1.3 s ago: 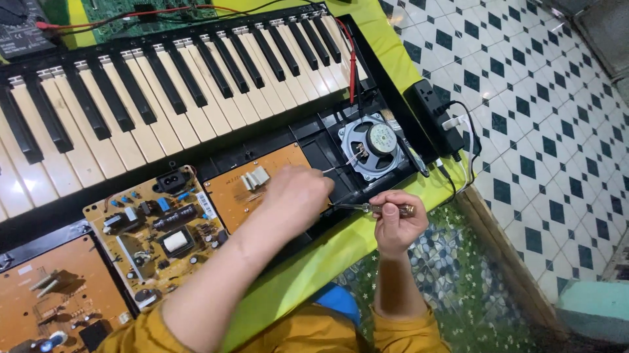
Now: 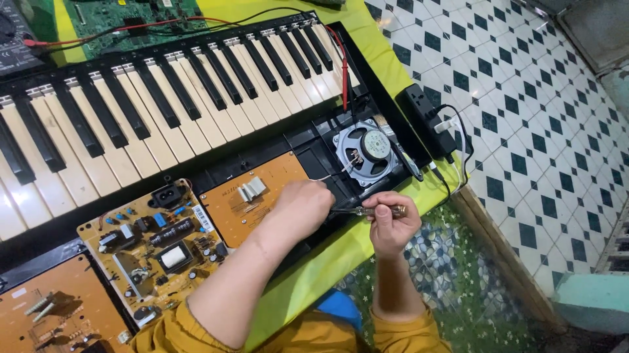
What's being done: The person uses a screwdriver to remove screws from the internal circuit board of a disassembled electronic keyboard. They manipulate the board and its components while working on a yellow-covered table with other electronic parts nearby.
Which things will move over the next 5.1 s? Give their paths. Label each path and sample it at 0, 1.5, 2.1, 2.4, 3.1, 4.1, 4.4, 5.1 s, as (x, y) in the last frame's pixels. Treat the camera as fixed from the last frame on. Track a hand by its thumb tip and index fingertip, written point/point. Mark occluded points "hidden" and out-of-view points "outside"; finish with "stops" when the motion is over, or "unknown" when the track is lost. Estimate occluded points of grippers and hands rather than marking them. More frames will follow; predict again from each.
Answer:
clear-handled screwdriver with brass cap: (369, 211) (375, 213) (375, 210) (378, 209) (387, 205) (381, 217) (370, 221) (356, 212)
left hand: (323, 199)/(321, 208) (322, 201)/(319, 213) (326, 202)/(320, 207) (325, 201)/(322, 206) (310, 212)/(309, 211) (315, 199)/(321, 203) (313, 199)/(320, 203) (318, 205)/(319, 205)
right hand: (382, 204)/(382, 202) (391, 208)/(389, 207) (389, 204)/(386, 203) (388, 202)/(385, 203) (391, 202)/(394, 199) (384, 216)/(382, 214) (372, 219)/(371, 217) (353, 208)/(355, 205)

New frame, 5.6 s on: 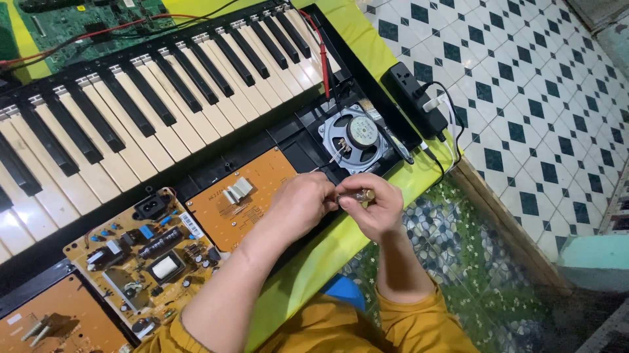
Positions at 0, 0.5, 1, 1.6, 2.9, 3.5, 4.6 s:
clear-handled screwdriver with brass cap: (354, 198) (352, 197) (347, 200) (343, 199) (339, 198) (348, 196) (336, 198)
left hand: (334, 207)/(329, 205) (347, 209)/(339, 197) (337, 211)/(335, 210) (340, 210)/(344, 198) (343, 215)/(338, 202) (344, 211)/(340, 204) (334, 219)/(318, 208)
right hand: (339, 197)/(343, 187) (341, 200)/(360, 188) (344, 201)/(354, 192) (340, 203)/(348, 189) (336, 206)/(335, 184) (331, 203)/(344, 178) (339, 199)/(325, 192)

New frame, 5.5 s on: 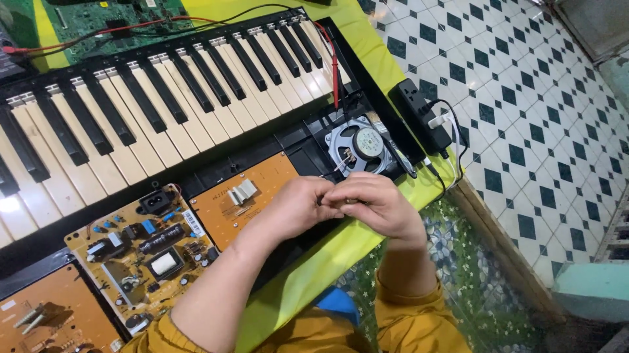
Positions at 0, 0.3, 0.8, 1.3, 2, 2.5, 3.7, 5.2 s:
clear-handled screwdriver with brass cap: (339, 204) (342, 198) (339, 205) (352, 208) (340, 203) (337, 208) (338, 207) (339, 215)
left hand: (338, 219)/(326, 209) (343, 217)/(336, 192) (337, 218)/(335, 209) (343, 220)/(350, 197) (335, 215)/(340, 206) (339, 227)/(351, 210) (330, 223)/(329, 219) (326, 224)/(331, 226)
right hand: (339, 204)/(326, 197) (325, 196)/(338, 176) (340, 209)/(344, 198) (353, 216)/(343, 203) (334, 205)/(346, 192) (346, 217)/(336, 198) (331, 215)/(333, 204) (334, 220)/(337, 205)

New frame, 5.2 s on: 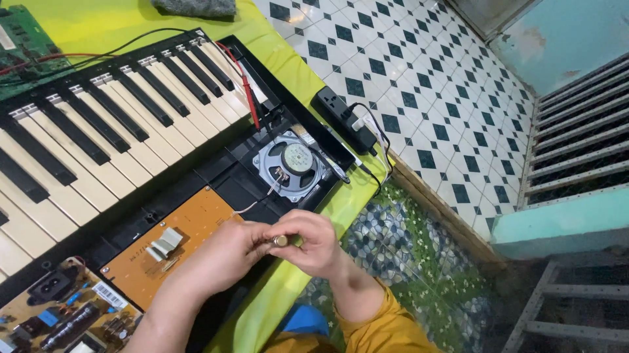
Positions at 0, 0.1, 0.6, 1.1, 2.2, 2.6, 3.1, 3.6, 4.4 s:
clear-handled screwdriver with brass cap: (276, 240) (277, 239) (281, 242) (277, 241) (256, 253) (247, 258) (199, 220) (159, 217) (217, 221)
left hand: (266, 252)/(271, 252) (269, 252)/(271, 251) (273, 252)/(276, 246) (270, 253)/(266, 249) (150, 292)/(142, 279) (106, 299)/(99, 308) (40, 297)/(35, 288) (48, 299)/(42, 283) (44, 303)/(40, 290)
right hand: (269, 249)/(269, 233) (269, 248)/(268, 233) (273, 252)/(274, 234) (270, 251)/(271, 233) (261, 257)/(264, 241) (256, 254)/(258, 239) (205, 225)/(206, 212) (160, 225)/(149, 211) (226, 223)/(222, 205)

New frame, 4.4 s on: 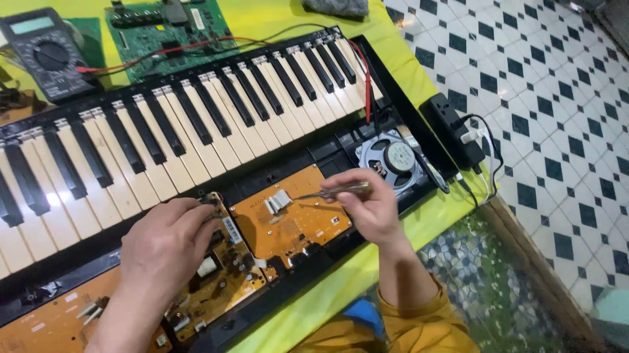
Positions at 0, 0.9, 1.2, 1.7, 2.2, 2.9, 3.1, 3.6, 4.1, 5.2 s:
clear-handled screwdriver with brass cap: (332, 192) (368, 212) (367, 212) (362, 211) (365, 209) (372, 217) (368, 219) (365, 222) (371, 219) (373, 227)
left hand: (209, 218)/(209, 208) (317, 226)/(305, 234) (316, 225)/(308, 231) (327, 237)/(317, 238) (328, 234)/(322, 237) stops
right hand: (339, 196)/(339, 180) (370, 206)/(370, 199) (369, 204)/(369, 197) (365, 200)/(367, 194) (365, 201)/(366, 193) (382, 208)/(381, 201) (374, 212)/(376, 203) (371, 217)/(372, 207) (388, 212)/(384, 203) (390, 228)/(387, 217)

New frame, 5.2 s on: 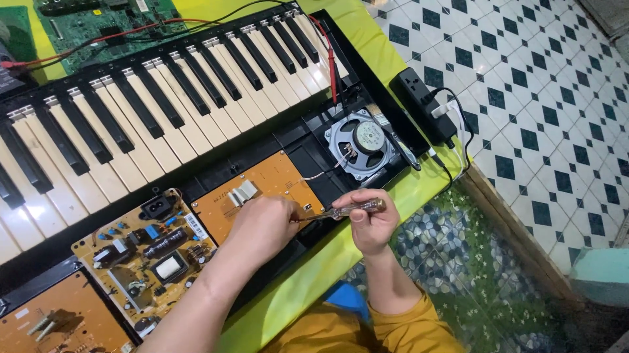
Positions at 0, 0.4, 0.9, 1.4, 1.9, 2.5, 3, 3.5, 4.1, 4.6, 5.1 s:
clear-handled screwdriver with brass cap: (341, 212) (345, 214) (339, 220) (340, 220) (343, 220) (344, 220) (340, 218) (333, 218) (332, 214) (330, 214) (327, 221)
left hand: (294, 225)/(294, 225) (295, 225)/(295, 224) (295, 224)/(291, 223) (297, 232)/(291, 229) (296, 232)/(291, 225) (297, 229)/(292, 224) (297, 227)/(291, 220) (291, 219)/(297, 215) (304, 234)/(311, 225) (309, 230)/(312, 226) (309, 229)/(310, 228)
right hand: (357, 212)/(356, 200) (360, 214)/(359, 203) (345, 220)/(346, 211) (351, 220)/(352, 210) (354, 219)/(355, 211) (357, 220)/(358, 210) (348, 220)/(352, 209) (337, 218)/(341, 207) (326, 214)/(331, 204) (317, 216)/(326, 204) (319, 226)/(327, 210)

